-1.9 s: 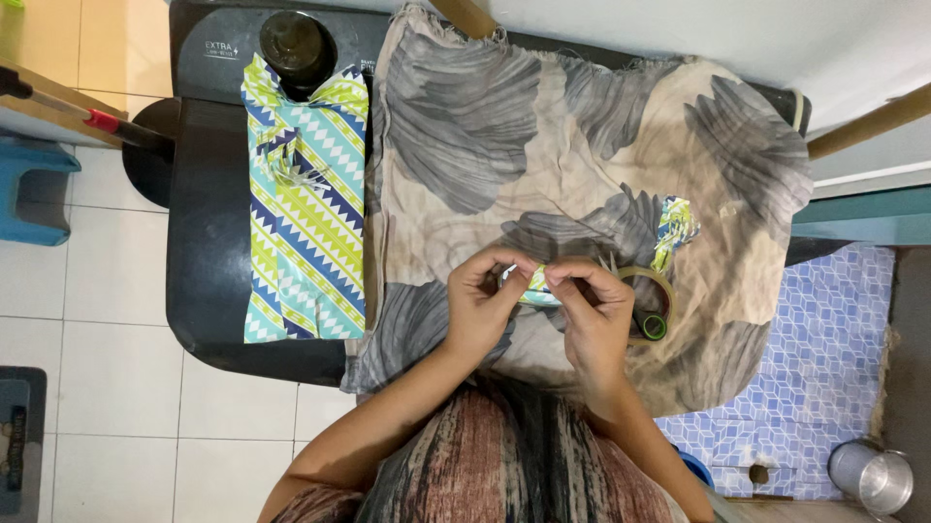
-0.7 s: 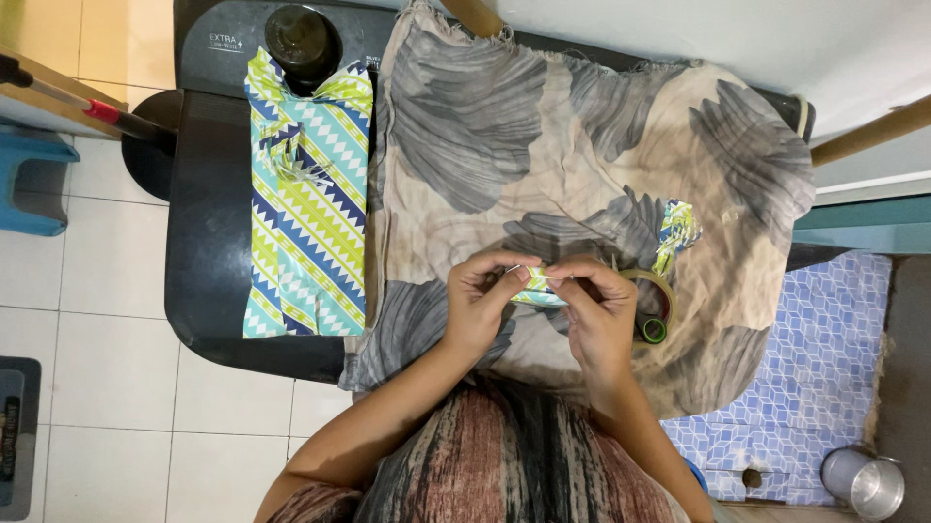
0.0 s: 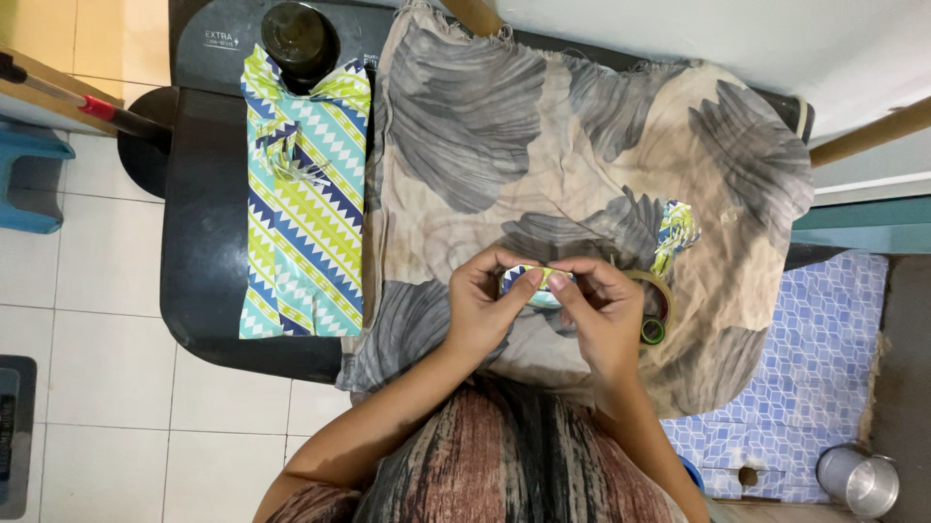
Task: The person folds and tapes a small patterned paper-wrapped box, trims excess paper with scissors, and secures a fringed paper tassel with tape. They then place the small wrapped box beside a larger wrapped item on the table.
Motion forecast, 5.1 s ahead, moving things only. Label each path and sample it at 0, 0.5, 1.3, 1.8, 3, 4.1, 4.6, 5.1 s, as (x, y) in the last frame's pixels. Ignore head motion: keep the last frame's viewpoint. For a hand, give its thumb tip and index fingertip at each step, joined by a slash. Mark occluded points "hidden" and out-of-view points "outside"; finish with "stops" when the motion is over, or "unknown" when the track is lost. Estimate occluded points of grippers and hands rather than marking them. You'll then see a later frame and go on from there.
left hand: (536, 273)/(533, 271) (536, 274)/(535, 276) (536, 268)/(538, 272) (545, 284)/(539, 264) (543, 282)/(539, 271) (529, 304)/(522, 285) (527, 309)/(529, 303) (533, 301)/(528, 260)
right hand: (556, 279)/(556, 270) (553, 283)/(552, 277) (560, 281)/(560, 272) (567, 275)/(569, 265) (565, 286)/(565, 269) (550, 305)/(563, 283) (555, 303)/(561, 290) (566, 300)/(570, 274)

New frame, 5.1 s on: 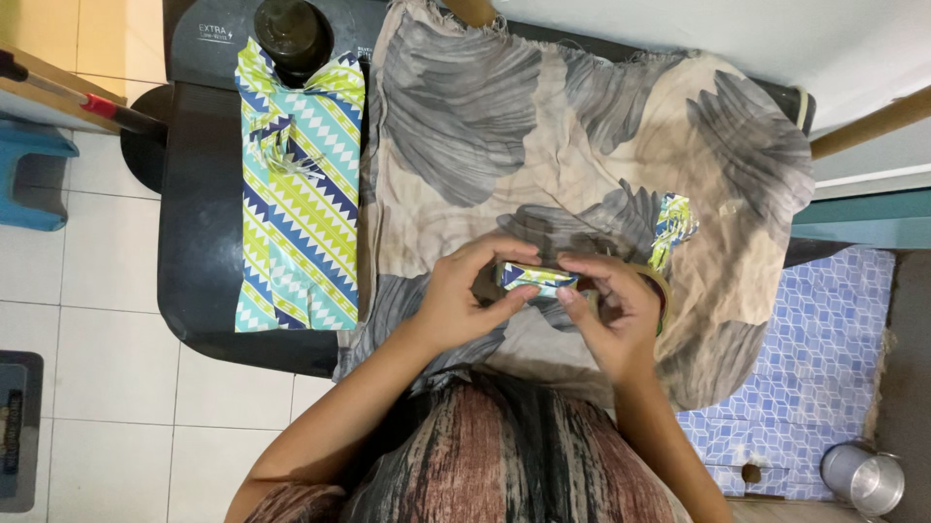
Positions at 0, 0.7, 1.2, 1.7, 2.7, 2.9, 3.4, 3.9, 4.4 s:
left hand: (530, 293)/(525, 252) (536, 295)/(526, 273) (540, 292)/(530, 271) (532, 289)/(532, 268) (542, 301)/(543, 271) (543, 299)/(541, 267) (541, 304)/(545, 274) (538, 300)/(539, 275) (544, 303)/(544, 263)
right hand: (564, 292)/(568, 266) (557, 276)/(556, 260) (555, 272)/(559, 263) (558, 289)/(555, 280) (570, 265)/(567, 258) (568, 277)/(570, 261) (563, 274)/(565, 258) (564, 269)/(558, 253) (559, 265)/(563, 248)

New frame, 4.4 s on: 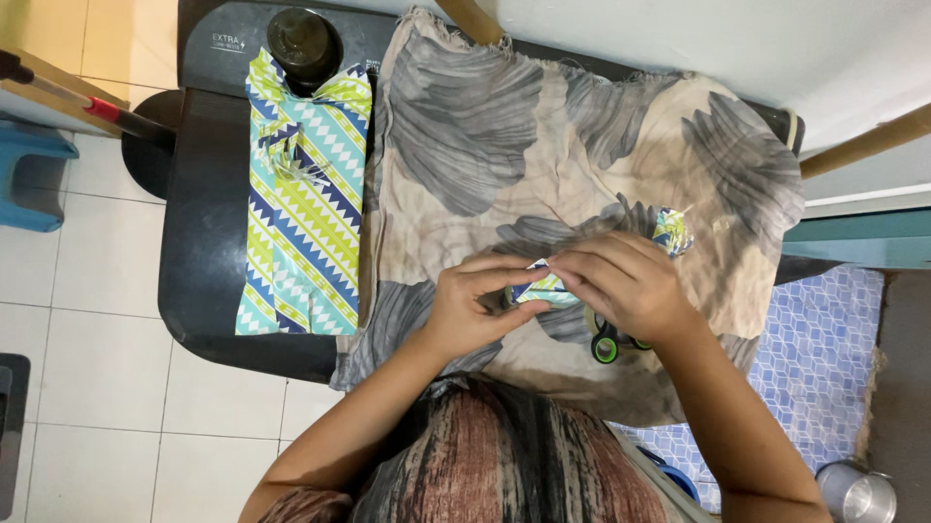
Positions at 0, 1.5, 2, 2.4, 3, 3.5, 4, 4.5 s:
left hand: (541, 309)/(542, 270) (542, 314)/(548, 284) (544, 311)/(546, 288) (546, 309)/(554, 278) (539, 305)/(544, 280) (541, 308)/(545, 284) (543, 308)/(547, 282) (542, 312)/(541, 287)

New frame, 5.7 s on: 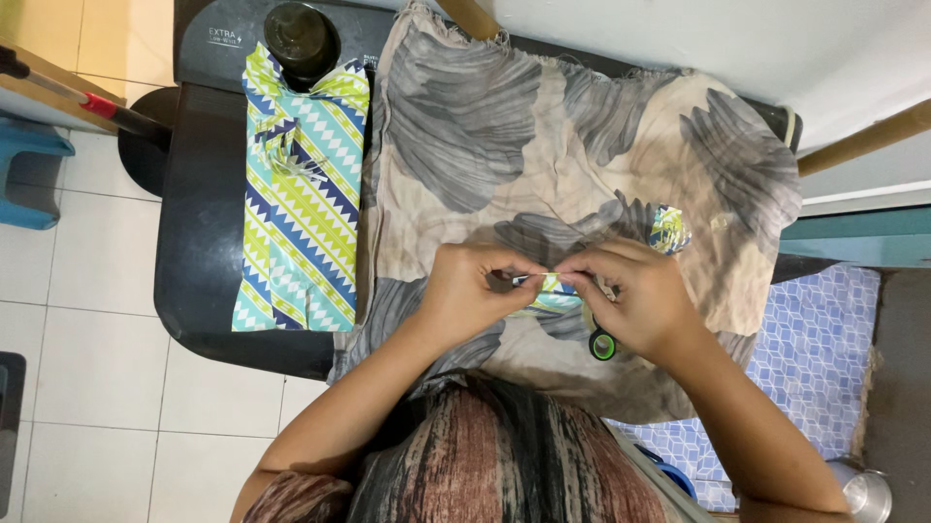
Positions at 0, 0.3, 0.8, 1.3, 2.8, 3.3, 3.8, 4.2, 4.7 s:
small patterned paper-wrapped box: (550, 293) (550, 294) (546, 302) (547, 291) (542, 289) (540, 287) (539, 289) stops
left hand: (539, 282)/(539, 268) (538, 285)/(535, 271) (539, 284)/(535, 272) (539, 278)/(541, 264) (542, 299)/(545, 277) (540, 296)/(534, 279) (535, 295)/(524, 274) (533, 297)/(510, 284) (536, 300)/(514, 271)
right hand: (569, 279)/(568, 268) (572, 279)/(568, 270) (565, 285)/(567, 276) (565, 277)/(567, 271) (567, 277)/(565, 264) (564, 279)/(560, 264) (559, 277)/(558, 262) (554, 283)/(553, 268) (548, 302)/(557, 271)

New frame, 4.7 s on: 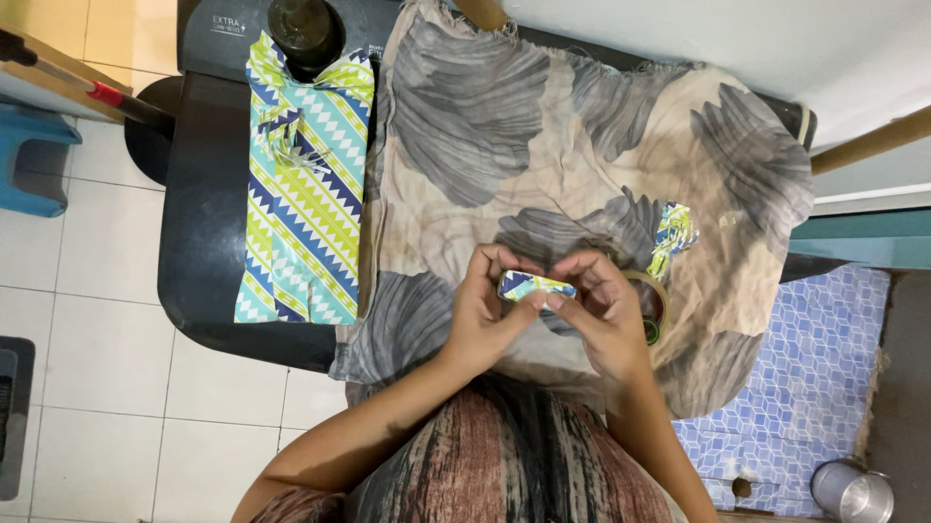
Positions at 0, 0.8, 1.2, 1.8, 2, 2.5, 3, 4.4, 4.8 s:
small patterned paper-wrapped box: (535, 288) (535, 288) (529, 292) (541, 289) (538, 283) (540, 298) (551, 303) (547, 279) (551, 280)
roll of clear tape: (636, 305) (636, 305) (636, 305) (636, 305) (636, 305) (636, 305) (636, 305) (608, 292) (618, 278)
left hand: (540, 298)/(518, 269) (537, 285)/(534, 261) (529, 292)/(543, 276) (526, 305)/(532, 296) (530, 301)/(535, 288) (535, 290)/(541, 266) (546, 284)/(545, 268) (539, 260)/(553, 238) (545, 257)/(554, 226)
right hand: (552, 300)/(562, 268) (564, 282)/(560, 275) (556, 295)/(553, 284) (569, 303)/(582, 282) (551, 301)/(558, 281) (559, 289)/(566, 265) (570, 288)/(565, 266) (641, 302)/(661, 299) (648, 305)/(688, 295)

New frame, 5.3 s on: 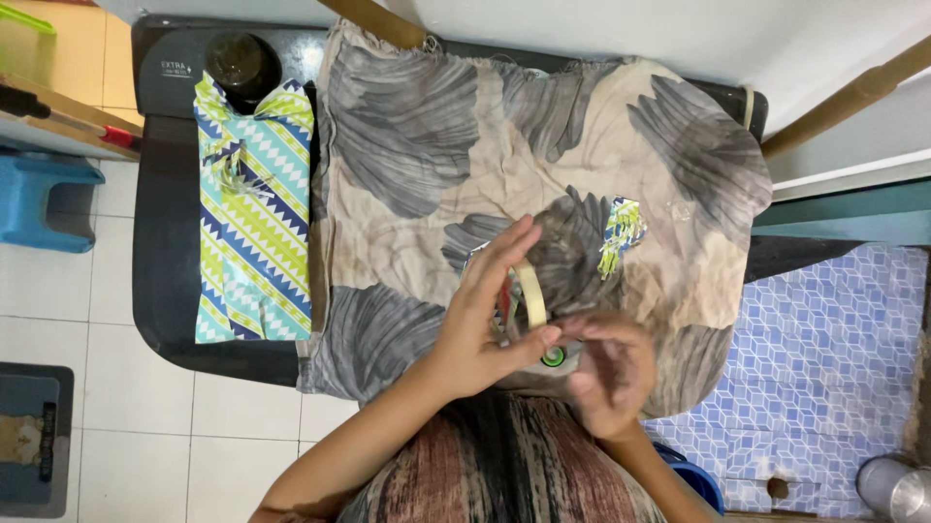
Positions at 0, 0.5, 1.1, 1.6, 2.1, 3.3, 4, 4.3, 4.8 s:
roll of clear tape: (522, 302) (536, 310) (519, 331) (491, 325) (512, 339) (500, 367) stops
black and green scissors: (550, 343) (550, 343) (550, 343) (550, 343) (546, 317) (575, 380) (578, 368) stops
left hand: (555, 334)/(532, 235) (560, 356)/(542, 241) (549, 346)/(542, 272) (511, 314)/(516, 265) (527, 336)/(528, 284) (525, 375)/(559, 317) (528, 370)/(561, 311) (528, 372)/(562, 314) (532, 376)/(570, 318)
right hand: (574, 370)/(587, 330) (556, 292)/(557, 284) (558, 271)/(563, 266) (562, 331)/(581, 314) (548, 348)/(572, 305) (604, 426)/(576, 378) (593, 397)/(574, 373) (606, 411)/(580, 359) (598, 411)/(572, 377)

